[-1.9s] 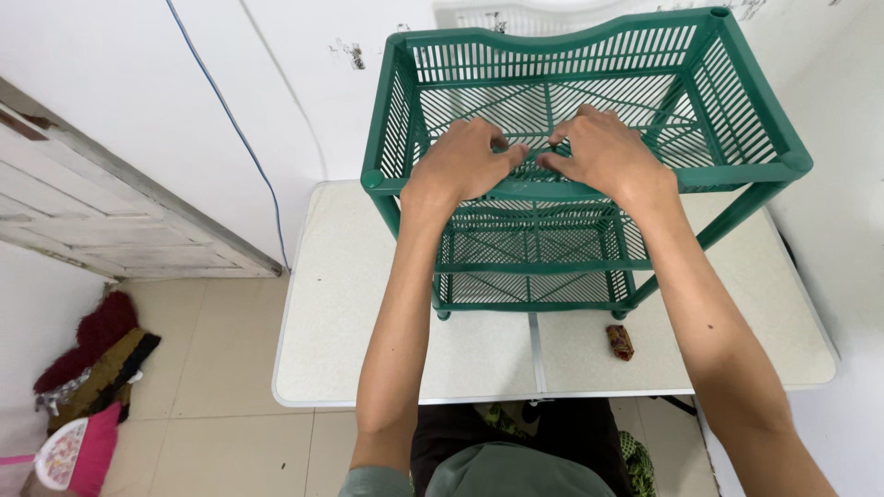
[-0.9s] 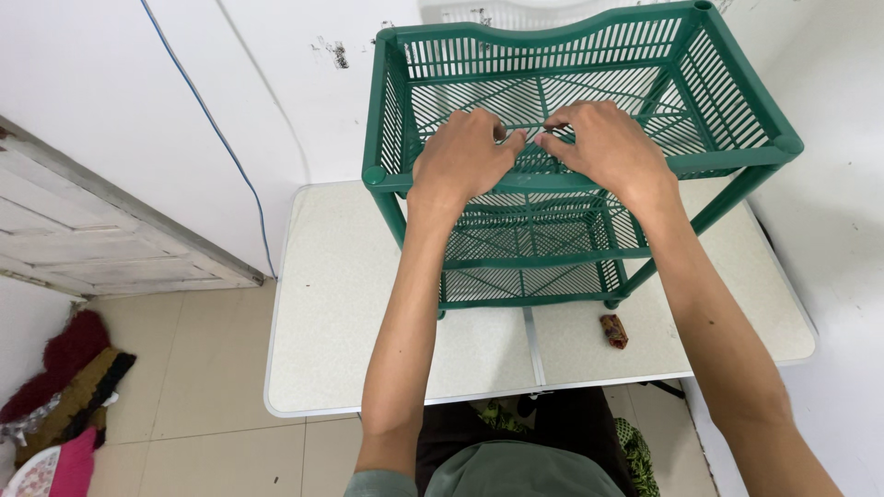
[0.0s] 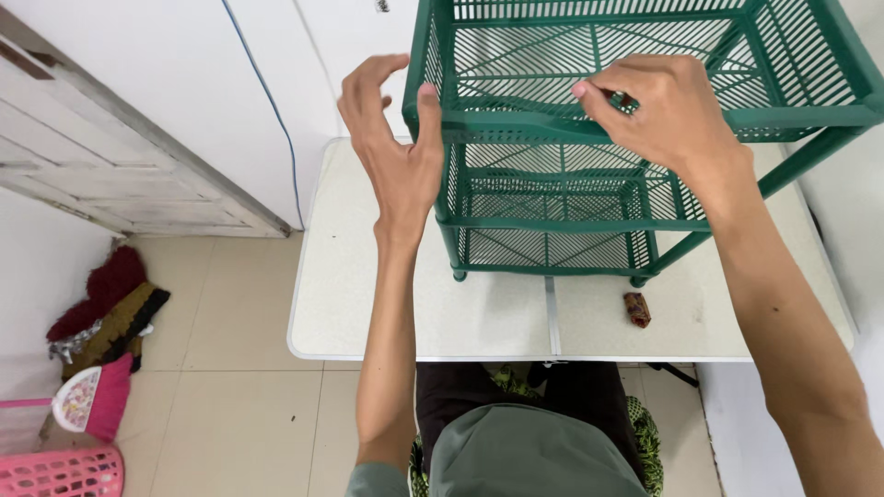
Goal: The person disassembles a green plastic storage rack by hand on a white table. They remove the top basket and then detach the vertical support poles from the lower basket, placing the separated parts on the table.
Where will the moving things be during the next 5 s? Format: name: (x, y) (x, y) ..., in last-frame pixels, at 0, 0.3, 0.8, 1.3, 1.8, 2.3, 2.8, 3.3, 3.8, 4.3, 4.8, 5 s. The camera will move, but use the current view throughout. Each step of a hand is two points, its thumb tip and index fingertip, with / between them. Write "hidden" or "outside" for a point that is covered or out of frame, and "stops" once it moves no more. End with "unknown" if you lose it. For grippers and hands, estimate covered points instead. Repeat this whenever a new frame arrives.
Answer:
green slotted plastic basket: (608, 58) (612, 51) (617, 57) (602, 65) (601, 91) (600, 88) (594, 75) (606, 74) (602, 64) (585, 64) stops
left hand: (428, 88)/(406, 71) (411, 118)/(438, 138) (427, 126)/(444, 170) (411, 117)/(433, 172) (413, 129)/(434, 169) (404, 123)/(429, 167) (401, 120)/(440, 166) (396, 115)/(427, 157) (397, 108)/(421, 161) (380, 100)/(406, 163) (425, 154)/(397, 165) (570, 196)/(554, 193)
right hand: (577, 86)/(594, 94) (474, 136)/(494, 112) (474, 135)/(493, 110) (468, 138)/(484, 113) (477, 132)/(501, 114) (476, 130)/(501, 114) (476, 134)/(490, 107) (509, 120)/(540, 106) (513, 119)/(540, 108) (568, 123)/(582, 116) (683, 106)/(690, 111) (787, 78)/(772, 79)

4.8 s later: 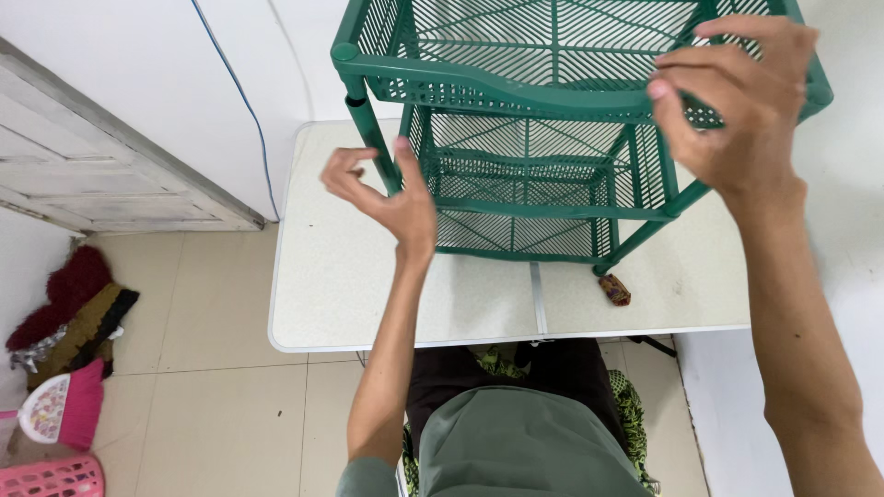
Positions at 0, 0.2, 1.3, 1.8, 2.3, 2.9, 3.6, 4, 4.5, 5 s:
green plastic storage rack: (525, 191) (525, 191) (542, 183) (544, 187) (555, 180) stops
green slotted plastic basket: (559, 44) (559, 44) (560, 45) (576, 43) (579, 46) (581, 41) (583, 45) (579, 48) (567, 53) (569, 49)
left hand: (402, 142)/(373, 155) (553, 182)/(536, 179) (757, 113)/(752, 160) (773, 127)/(779, 148) (789, 129)/(769, 163) (773, 116)/(771, 153) (783, 133)/(750, 175) (774, 134)/(741, 183) (781, 130)/(753, 175) (769, 133)/(732, 180)
right hand: (665, 85)/(672, 91) (768, 55)/(752, 56) (789, 39)/(768, 92) (823, 30)/(788, 96) (816, 55)/(778, 95) (796, 58)/(775, 87) (784, 68)/(779, 117) (794, 70)/(780, 83) (781, 75)/(787, 91) (774, 81)/(793, 97)

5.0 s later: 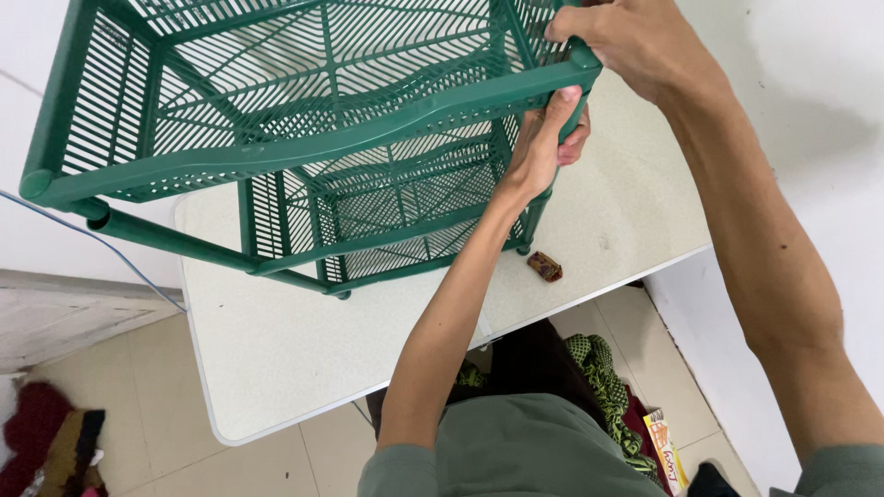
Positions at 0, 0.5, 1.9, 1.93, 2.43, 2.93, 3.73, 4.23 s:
green plastic storage rack: (391, 207) (384, 211) (392, 195) (391, 196) (388, 199) (383, 207) (383, 197) (370, 212)
green slotted plastic basket: (329, 69) (319, 72) (332, 59) (331, 59) (330, 54) (326, 53) (319, 50) (320, 63)
left hand: (572, 85)/(565, 139) (561, 81)/(556, 143) (563, 64)/(573, 121) (562, 64)/(575, 118) (559, 62)/(569, 117) (556, 63)/(557, 122) (541, 63)/(566, 132) (554, 101)/(573, 149)
right hand: (553, 29)/(580, 38) (550, 18)/(563, 21) (560, 2)/(574, 12) (558, 1)/(572, 13) (559, 3)/(572, 21) unknown

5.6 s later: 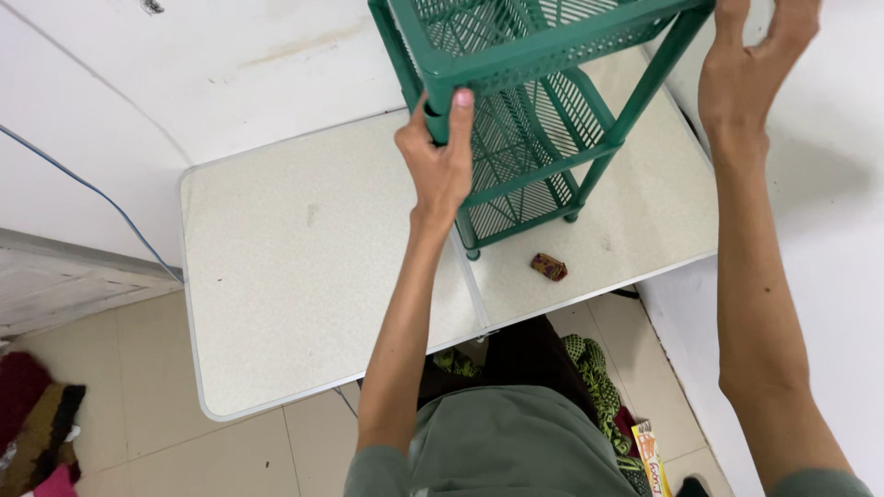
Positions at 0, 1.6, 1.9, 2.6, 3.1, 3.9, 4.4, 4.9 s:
green plastic storage rack: (525, 145) (355, 177) (363, 174) (394, 192) (392, 198) (389, 201) (386, 202) (394, 197)
green slotted plastic basket: (532, 28) (338, 99) (349, 113) (402, 84) (403, 64) (394, 60) (399, 56) (382, 36)
left hand: (465, 90)/(471, 104) (359, 188)/(328, 177) (369, 192)/(357, 178) (206, 167)/(290, 173) (205, 166)/(288, 192) (198, 169)/(277, 207) (199, 175)/(292, 191) (190, 171)/(273, 208)
right hand: outside (439, 81)/(436, 58) unknown

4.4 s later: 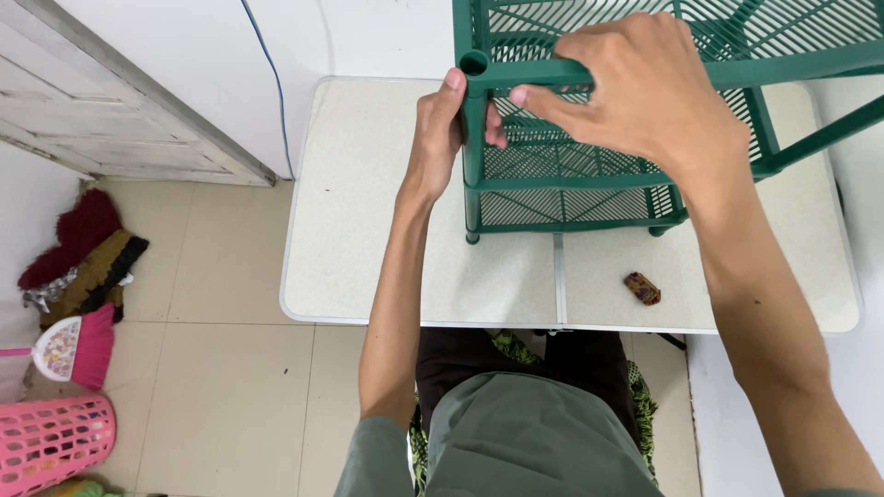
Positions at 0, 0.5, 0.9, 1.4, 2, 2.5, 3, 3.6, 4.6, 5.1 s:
green slotted plastic basket: (677, 30) (671, 6) (667, 15) (661, 23) (659, 36) (672, 22) (676, 12) (673, 23) (676, 7) (686, 14)
left hand: (442, 80)/(490, 129) (425, 75)/(458, 138) (431, 71)/(470, 130) (429, 70)/(464, 127) (422, 66)/(461, 128) (442, 70)/(469, 129) (442, 77)/(472, 131) (426, 68)/(453, 134) (430, 65)/(461, 125) (447, 76)/(483, 112)
right hand: (529, 101)/(575, 77) (503, 105)/(545, 71) (507, 87)/(542, 64) (510, 92)/(529, 59) (512, 80)/(518, 37) (511, 78)/(518, 35) (513, 78)/(525, 40) (514, 83)/(530, 52) (507, 78)/(529, 45) (517, 69)/(538, 40)

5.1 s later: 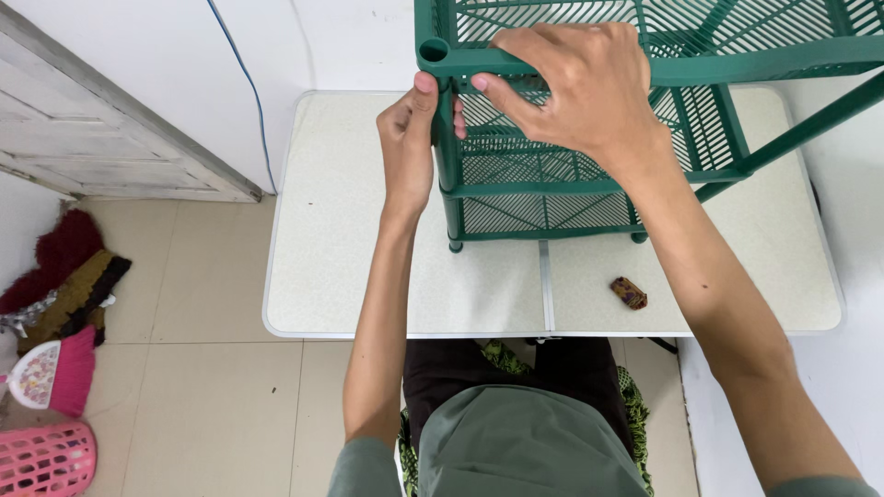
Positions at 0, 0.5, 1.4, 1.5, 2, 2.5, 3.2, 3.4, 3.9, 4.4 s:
green plastic storage rack: (564, 174) (559, 176) (545, 167) (546, 167) (550, 175) (531, 175) (520, 173) (519, 178) (515, 174) (523, 174)
green slotted plastic basket: (646, 25) (639, 37) (625, 16) (627, 4) (628, 27) (599, 22) (585, 16) (583, 19) (570, 18) (578, 19)
left hand: (419, 87)/(459, 122) (404, 79)/(438, 135) (400, 70)/(432, 128) (395, 65)/(424, 129) (391, 77)/(424, 137) (364, 80)/(399, 139) (339, 81)/(379, 144) (339, 82)/(379, 143) (334, 77)/(386, 130) (388, 100)/(353, 107)
right hand: (489, 80)/(508, 51) (487, 83)/(501, 56) (478, 68)/(493, 46) (477, 63)/(492, 40) (490, 66)/(493, 35) (591, 69)/(585, 62) (584, 65)/(571, 57) (582, 61)/(572, 60) (561, 67)/(550, 52) (558, 80)/(554, 56)

